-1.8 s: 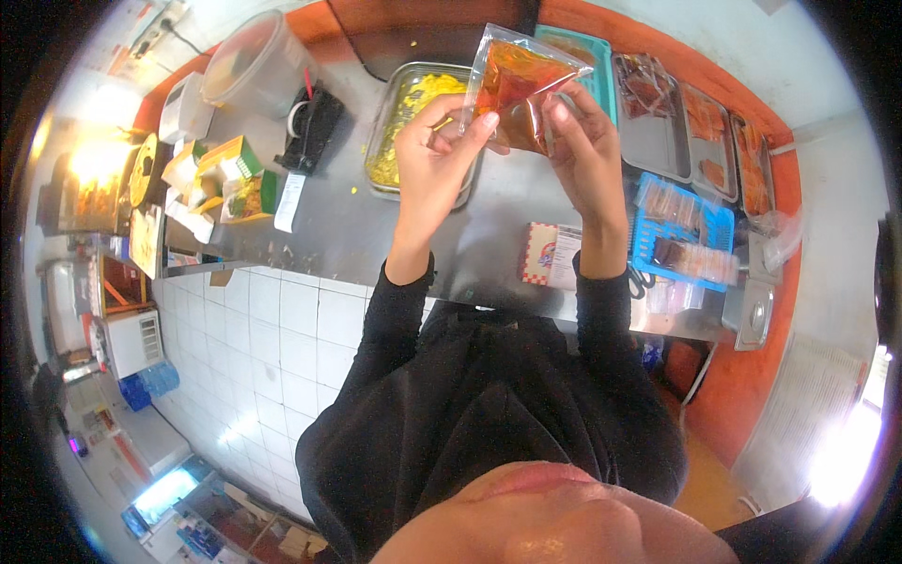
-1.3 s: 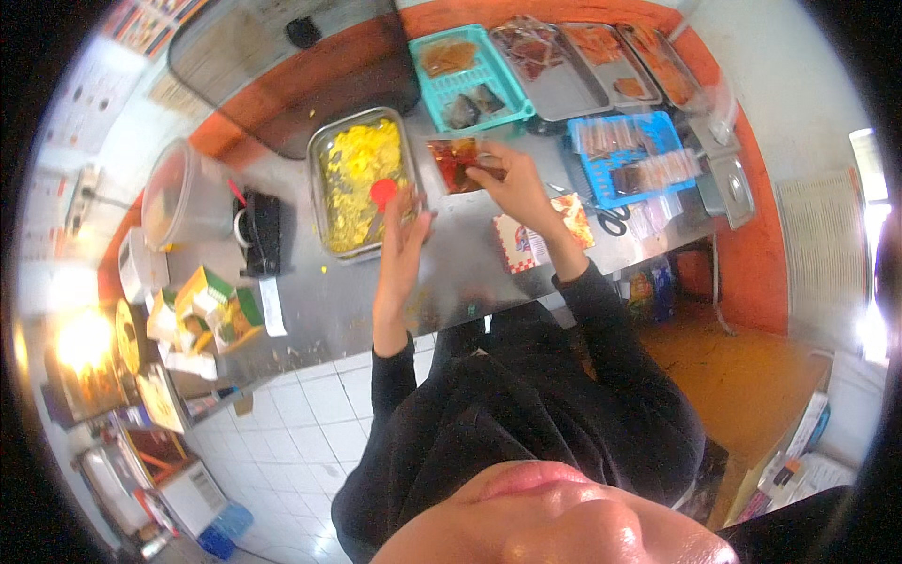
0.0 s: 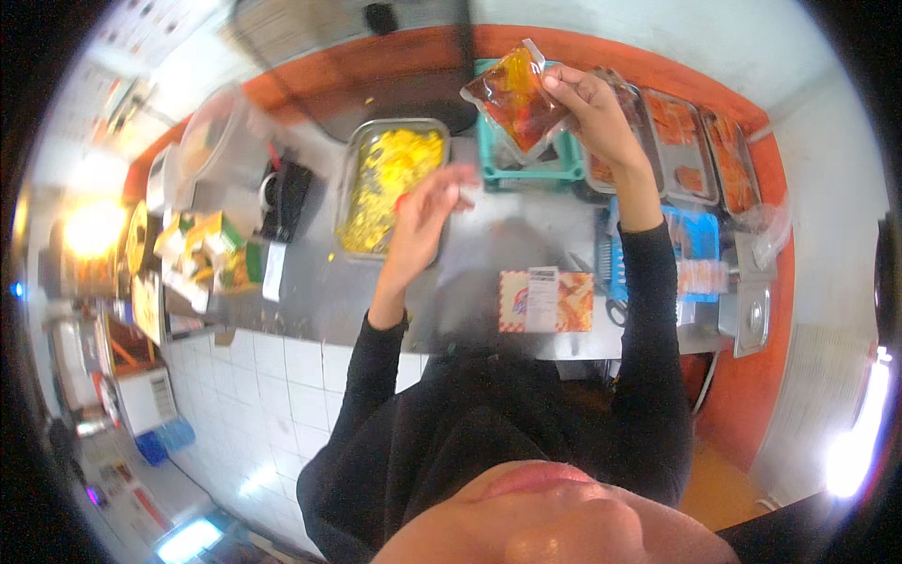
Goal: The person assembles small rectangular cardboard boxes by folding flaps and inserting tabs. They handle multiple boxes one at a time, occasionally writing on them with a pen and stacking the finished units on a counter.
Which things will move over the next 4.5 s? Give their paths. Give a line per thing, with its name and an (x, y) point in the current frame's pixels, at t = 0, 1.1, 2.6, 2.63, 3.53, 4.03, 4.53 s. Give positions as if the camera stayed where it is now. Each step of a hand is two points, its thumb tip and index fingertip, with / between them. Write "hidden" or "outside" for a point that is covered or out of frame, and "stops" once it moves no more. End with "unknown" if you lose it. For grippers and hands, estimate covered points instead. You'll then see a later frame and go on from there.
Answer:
clear packet of red sauce: (519, 99) (269, 314) (244, 294) (244, 294) hidden hidden hidden
yellow and white meal box: (234, 259) (234, 259) (250, 290) (253, 290) (246, 307) (249, 310) (254, 295)
left hand: (455, 186)/(470, 173) (233, 385)/(240, 370) (227, 274)/(235, 278) (230, 277)/(237, 283) (228, 307)/(233, 306) (229, 305)/(242, 303) (230, 295)/(243, 294)
right hand: (547, 81)/(529, 89) (255, 330)/(255, 324) (285, 296)/(273, 274) (289, 299)/(277, 276) (263, 316)/(278, 312) (256, 318)/(275, 307) (265, 312)/(281, 298)

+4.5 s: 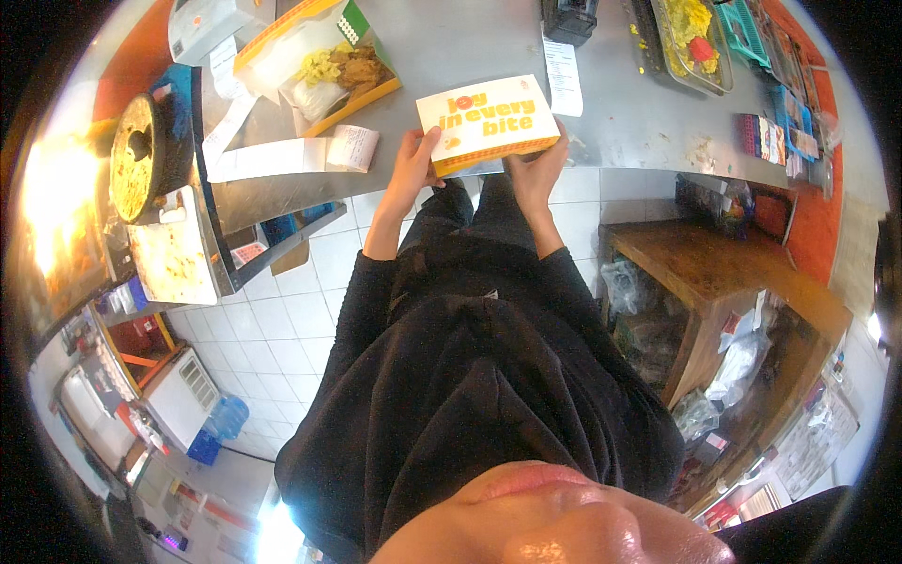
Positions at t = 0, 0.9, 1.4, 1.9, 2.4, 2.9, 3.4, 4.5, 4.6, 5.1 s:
yellow and white meal box: (488, 124) (483, 131) (494, 105) (508, 103) (514, 110) (522, 75) (513, 76) (513, 85) (517, 93) (650, 132)
left hand: (437, 132)/(431, 136) (478, 168)/(484, 118) (492, 128)/(485, 90) (489, 125)/(484, 98) (490, 137)/(491, 120) (496, 102)/(496, 77) (496, 103)/(491, 67) (492, 100)/(497, 53) (489, 100)/(492, 55) (604, 141)/(602, 105)
right hand: (505, 149)/(556, 119) (532, 139)/(542, 134) (505, 122)/(498, 126) (498, 126)/(490, 128) (500, 134)/(494, 127) (588, 22)/(587, 19) (579, 39)/(582, 47) (509, 105)/(507, 64) (517, 113)/(524, 69) (741, 217)/(744, 209)

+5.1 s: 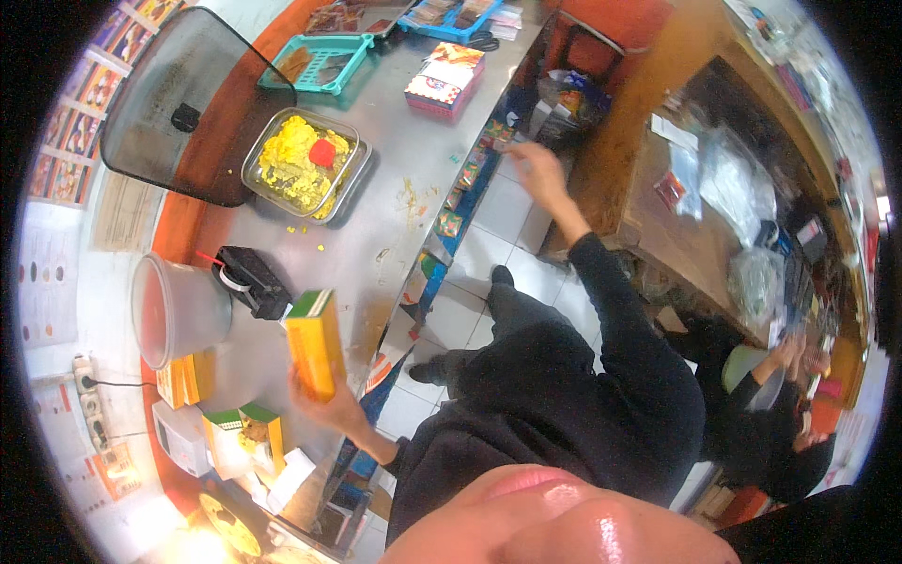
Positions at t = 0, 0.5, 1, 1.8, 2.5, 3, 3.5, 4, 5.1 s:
yellow and white meal box: (316, 345) (394, 242) (382, 237) (389, 238) (380, 239) (411, 160) (460, 79) (453, 83) (453, 83)
yellow and white meal box: (244, 441) (244, 441) (244, 441) (244, 441) (244, 441) (244, 441) (244, 441) (244, 441) (273, 408)
red checkered food box: (445, 79) (445, 79) (445, 79) (445, 86) (553, 118) (691, 225) (701, 231) stops
left hand: (331, 363)/(296, 366) (390, 271)/(371, 247) (382, 261)/(357, 238) (395, 270)/(373, 243) (383, 257)/(353, 234) (414, 173)/(395, 146) (484, 112)/(467, 89) (280, 425)/(276, 426) (279, 431)/(279, 434)
right hand: (523, 159)/(515, 150) (653, 191)/(658, 182) (654, 179)/(652, 171) (469, 96)/(412, 80) (547, 110)/(544, 83) (679, 231)/(692, 191) (601, 185)/(614, 143) (334, 263)/(319, 267) (485, 29)/(490, 25)

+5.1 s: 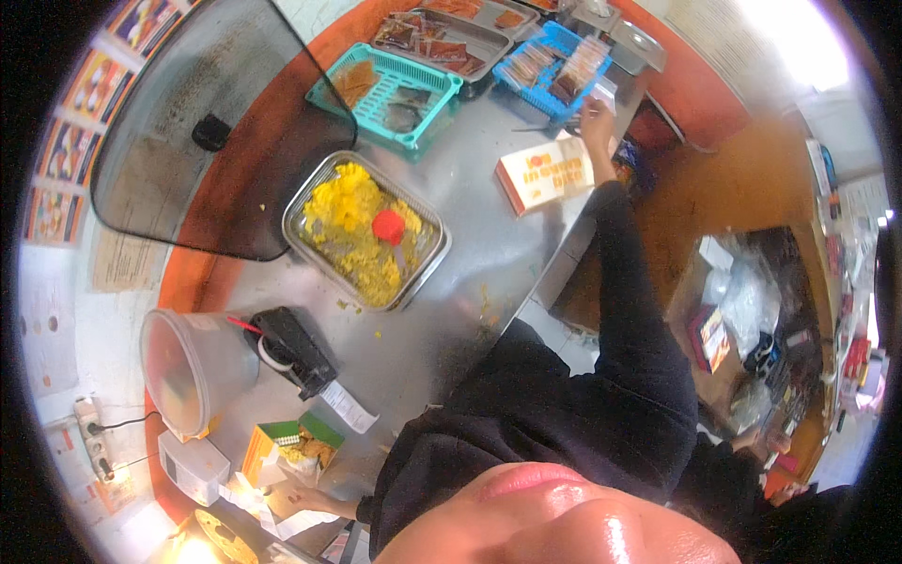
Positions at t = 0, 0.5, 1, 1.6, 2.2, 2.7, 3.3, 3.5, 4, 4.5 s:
yellow and white meal box: (292, 451) (296, 464) (294, 445) (291, 448) (288, 448) (317, 436) (317, 442) (313, 440) (303, 447) (296, 440)
slim clear plastic packet: (603, 99) (599, 77) (386, 311) (304, 466) (299, 467) hidden hidden hidden hidden hidden
left hand: (298, 473)/(295, 474) (314, 477)/(309, 476) (310, 481)/(303, 477) (299, 460)/(296, 462) (280, 467)/(265, 471) (305, 467)/(308, 457) (317, 469)/(309, 464) (311, 462)/(299, 461) (325, 459)/(301, 453) (303, 457)/(281, 441)
right hand: (583, 107)/(588, 102) (586, 69)/(591, 70) (374, 306)/(372, 303) (306, 465)/(301, 460) (277, 424)/(269, 411) (348, 411)/(319, 406) (341, 423)/(330, 404) (337, 434)/(332, 410) (320, 431)/(317, 413) (309, 444)/(316, 444)

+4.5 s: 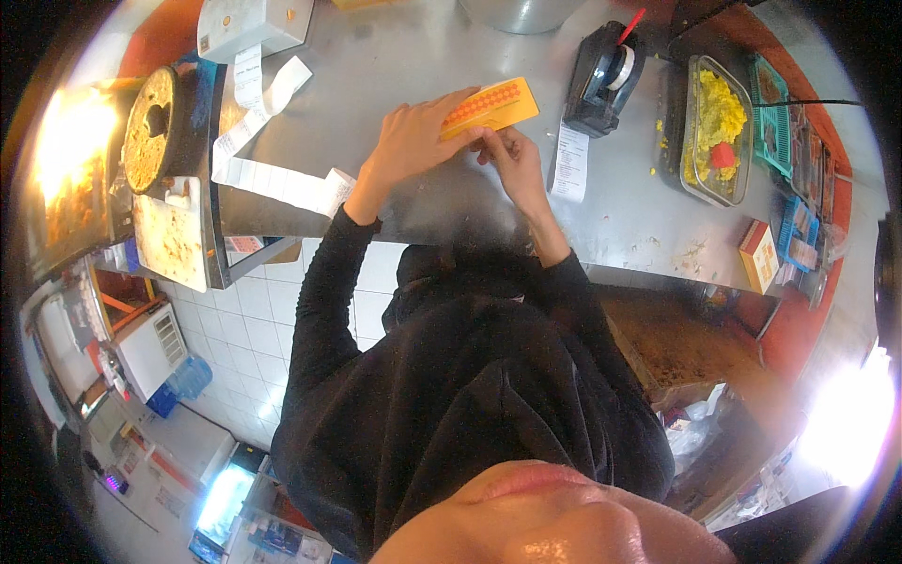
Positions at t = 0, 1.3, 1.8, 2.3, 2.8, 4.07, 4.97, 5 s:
yellow and white meal box: (479, 111) (501, 101) (507, 97) (509, 97) (508, 94) (481, 97) stops
red pen: (631, 25) (631, 25) (631, 25) (631, 25) (631, 25) (590, 220) stops
left hand: (473, 133)/(473, 92) (497, 121)/(492, 99) (495, 119)/(486, 92) (496, 124)/(487, 88) (495, 121)/(486, 85) (549, 198)/(558, 167) stops
right hand: (486, 131)/(478, 140) (627, 108)/(625, 115) (602, 138)/(599, 140) (511, 116)/(512, 97) (514, 123)/(503, 95) (563, 200)/(574, 203) stops

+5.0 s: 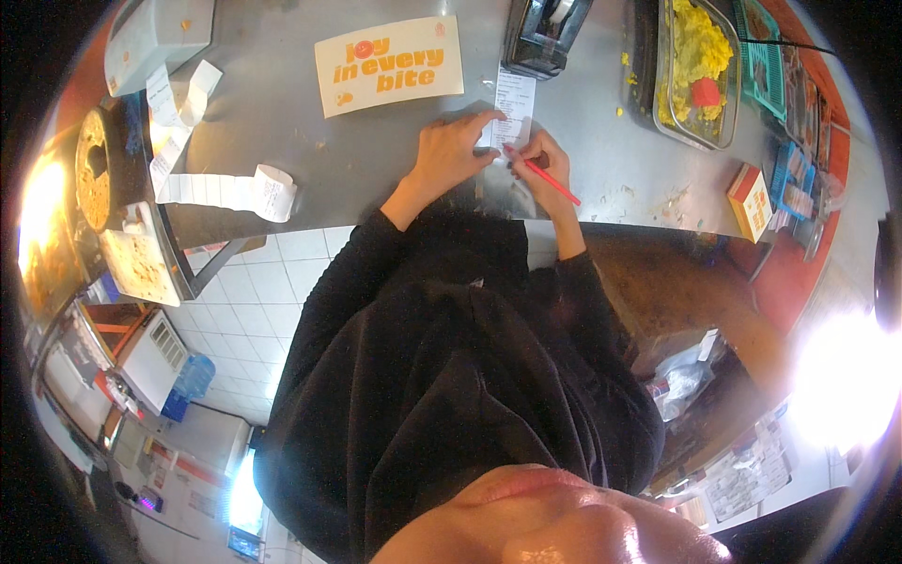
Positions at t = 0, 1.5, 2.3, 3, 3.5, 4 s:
stack of yellow and white meal boxes: hidden outside outside (312, 191) (379, 159) (352, 198)
short white receipt: (510, 113) (499, 127) (499, 127) (499, 127) (513, 118) (400, 173)
red pen: (543, 175) outside stops
left hand: (495, 155)/(500, 122) outside (253, 16)/(225, 43) (314, 217)/(290, 206) (371, 191)/(332, 173) (405, 172)/(388, 135)
right hand: (511, 159)/(526, 163) outside outside (359, 209)/(382, 155) (519, 121)/(541, 99) (463, 160)/(461, 136)

